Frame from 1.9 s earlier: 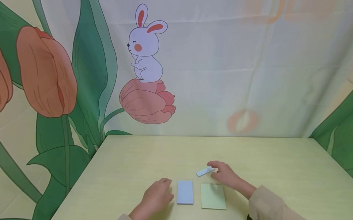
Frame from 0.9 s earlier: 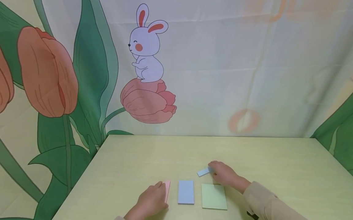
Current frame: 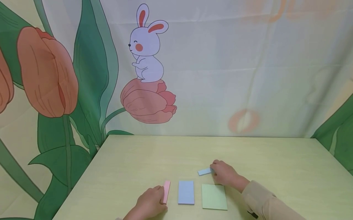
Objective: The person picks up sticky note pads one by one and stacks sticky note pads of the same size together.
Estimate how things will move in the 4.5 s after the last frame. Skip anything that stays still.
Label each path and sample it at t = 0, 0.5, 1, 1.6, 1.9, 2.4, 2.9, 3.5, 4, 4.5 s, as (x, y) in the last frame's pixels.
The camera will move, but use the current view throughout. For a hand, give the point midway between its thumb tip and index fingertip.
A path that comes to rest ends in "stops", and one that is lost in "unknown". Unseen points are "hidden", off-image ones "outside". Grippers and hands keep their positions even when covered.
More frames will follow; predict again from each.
narrow light blue sticky note pad: (207, 171) (208, 172) (208, 171) (209, 172) (209, 172) (208, 172) (206, 172) (199, 173) (192, 176) (186, 181)
right hand: (205, 165) (209, 166) (210, 167) (212, 168) (212, 168) (211, 168) (208, 169) (202, 171) (195, 174) (192, 179)

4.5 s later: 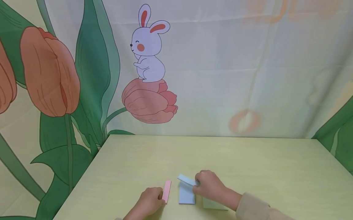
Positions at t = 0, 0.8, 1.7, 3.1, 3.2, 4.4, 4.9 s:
narrow light blue sticky note pad: (188, 181) (179, 186) (176, 189) (171, 188) (171, 188) (168, 188) (168, 188)
right hand: (193, 179) (185, 184) (179, 186) (172, 186) (172, 186) (167, 186) (167, 188)

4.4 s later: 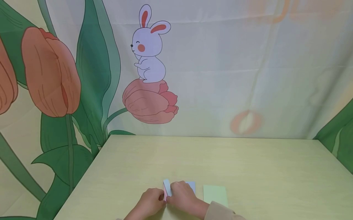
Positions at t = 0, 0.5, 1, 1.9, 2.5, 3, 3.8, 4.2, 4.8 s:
left hand: (162, 192) (163, 192) (162, 192) (164, 187) (167, 187) (167, 188) (166, 187) (164, 182) (165, 182)
right hand: (167, 187) (167, 189) (168, 189) (171, 179) (170, 185) (168, 186) (168, 184) (169, 178) (168, 179)

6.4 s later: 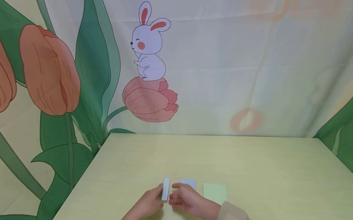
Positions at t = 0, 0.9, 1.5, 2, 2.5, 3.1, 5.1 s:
left hand: (162, 183) (161, 184) (160, 191) (160, 192) (160, 192) (159, 195) (177, 201)
right hand: (170, 183) (169, 187) (168, 187) (168, 186) (168, 186) (170, 188) (202, 196)

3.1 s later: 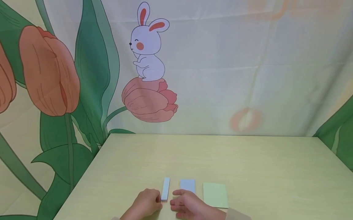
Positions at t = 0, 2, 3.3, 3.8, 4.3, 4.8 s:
left hand: (159, 194) (176, 201) (182, 194) (182, 195) (181, 199) unknown
right hand: (170, 188) (201, 196) (193, 182) (194, 185) (199, 193) (203, 196)

